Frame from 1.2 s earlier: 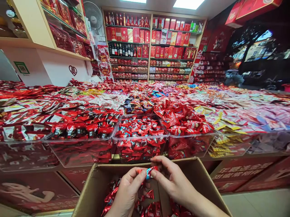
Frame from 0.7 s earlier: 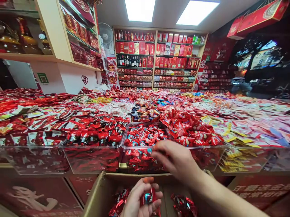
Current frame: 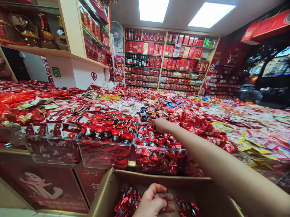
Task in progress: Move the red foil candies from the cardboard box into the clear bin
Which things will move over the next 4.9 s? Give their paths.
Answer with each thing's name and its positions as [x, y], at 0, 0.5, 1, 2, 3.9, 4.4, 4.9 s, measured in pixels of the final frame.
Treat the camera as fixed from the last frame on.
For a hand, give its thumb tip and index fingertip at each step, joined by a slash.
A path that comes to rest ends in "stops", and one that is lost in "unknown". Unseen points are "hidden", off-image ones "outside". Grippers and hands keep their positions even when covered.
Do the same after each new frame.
red foil candy with blue patch: [163, 204] [165, 194] [174, 189] [172, 188] hidden hidden hidden
left hand: [167, 205]/[164, 192] [166, 186]/[160, 169] [173, 187]/[175, 184] [169, 185]/[164, 175] unknown
right hand: [152, 127]/[153, 125] [172, 205]/[164, 198] [181, 192]/[177, 201] [180, 204]/[174, 189] unknown

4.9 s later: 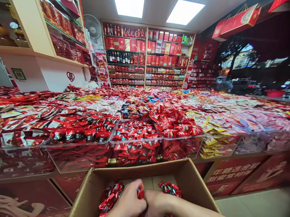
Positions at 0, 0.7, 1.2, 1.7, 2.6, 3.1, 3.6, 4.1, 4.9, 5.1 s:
handful of red foil candies: [140, 193] [148, 193] [138, 187] [145, 194] [139, 190] [137, 187] [136, 181] [134, 181] [135, 186] [135, 187]
red foil candy with blue patch: hidden [155, 167] [155, 162] [153, 168] hidden hidden hidden hidden hidden hidden
red foil candy with white patch: hidden hidden hidden hidden hidden hidden [149, 177] [149, 181] [117, 137] [116, 136]
left hand: [140, 201]/[141, 196] [144, 175]/[152, 177] [139, 172]/[140, 170] [154, 180]/[152, 176] [149, 184]/[147, 189] [144, 181]/[141, 177] [147, 178]/[144, 168] [147, 177]/[144, 172] [144, 181]/[140, 177] [144, 184]/[141, 178]
right hand: [136, 201]/[136, 195] [148, 176]/[149, 169] [149, 165]/[145, 162] [156, 156]/[149, 157] [132, 128]/[130, 127] [140, 159]/[138, 159] [153, 172]/[153, 169] [153, 177]/[151, 172] [118, 138]/[123, 139] [120, 142]/[118, 142]

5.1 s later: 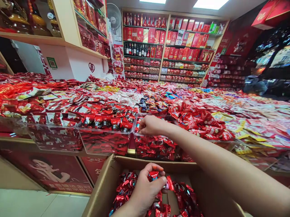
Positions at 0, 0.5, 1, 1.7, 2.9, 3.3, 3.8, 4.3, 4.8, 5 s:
handful of red foil candies: [157, 180] [160, 181] [160, 182] [155, 173] [154, 175] [151, 174] [155, 180] [160, 187] [156, 183] [157, 186]
red foil candy: hidden hidden hidden [167, 171] [177, 122] hidden hidden hidden hidden hidden
red foil candy with blue patch: hidden hidden hidden hidden hidden hidden [165, 175] [168, 171] [161, 168] [162, 172]
left hand: [167, 178]/[163, 171] [170, 180]/[164, 174] [170, 181]/[165, 174] [165, 171]/[159, 161] [162, 165]/[158, 165] [161, 166]/[156, 166] unknown
right hand: [142, 133]/[141, 133] [143, 134]/[144, 137] [163, 135]/[160, 136] [166, 151]/[165, 154] [183, 124]/[178, 123] [164, 126]/[159, 126] [165, 184]/[159, 169] [171, 178]/[169, 168] [172, 186]/[164, 173] [175, 182]/[164, 176]

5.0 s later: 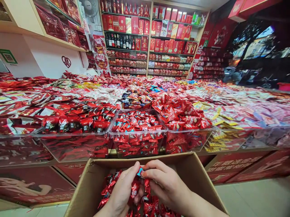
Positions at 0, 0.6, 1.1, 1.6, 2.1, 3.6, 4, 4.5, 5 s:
handful of red foil candies: [135, 189] [135, 190] [136, 191] [137, 191] [135, 191] hidden hidden hidden [144, 195]
red foil candy with blue patch: [140, 172] [140, 174] [141, 176] [143, 177] [140, 163] hidden hidden hidden hidden
red foil candy with blue patch: hidden hidden hidden hidden hidden [140, 185] [141, 185] [141, 182] [143, 177]
left hand: [140, 164]/[147, 175] [140, 165]/[148, 171] [142, 165]/[148, 175] [143, 166]/[146, 179] [136, 165]/[144, 169] unknown
right hand: [153, 181]/[140, 177] [152, 182]/[140, 181] [153, 184]/[140, 181] [153, 185]/[140, 182] [153, 168]/[143, 163] [141, 195]/[138, 185] [148, 190]/[143, 188] [148, 186]/[148, 186] [147, 182]/[150, 182]

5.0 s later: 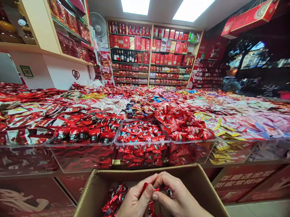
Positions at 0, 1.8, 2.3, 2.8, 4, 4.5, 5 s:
red foil candy with blue patch: [149, 189] [151, 183] [155, 185] [155, 176] [150, 178] [151, 181] hidden
right hand: [153, 195]/[156, 195] [156, 184]/[156, 183] [159, 181]/[160, 185] [161, 174]/[158, 176] [158, 194]/[153, 187] [156, 198]/[153, 189] [154, 132]/[149, 131]

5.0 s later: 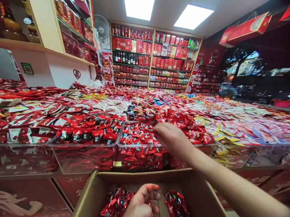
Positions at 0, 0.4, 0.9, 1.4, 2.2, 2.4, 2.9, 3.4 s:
handful of red foil candies: hidden [153, 207] [150, 197] [148, 194] [144, 190] [142, 190] [143, 193] [144, 194]
red foil candy with white patch: hidden [149, 199] [144, 187] [149, 184] hidden hidden hidden hidden
left hand: outside/[157, 191] outside/[152, 191] [151, 196]/[144, 173] [153, 186]/[148, 170] [144, 178]/[143, 183] [144, 180]/[141, 186] [145, 182]/[143, 188] [146, 181]/[144, 188]
right hand: [157, 135]/[152, 134] [149, 126]/[150, 124] [151, 129]/[149, 130] [154, 185]/[153, 185] [149, 122]/[150, 121] [146, 124]/[147, 122] [147, 124]/[148, 122] [148, 129]/[149, 127]

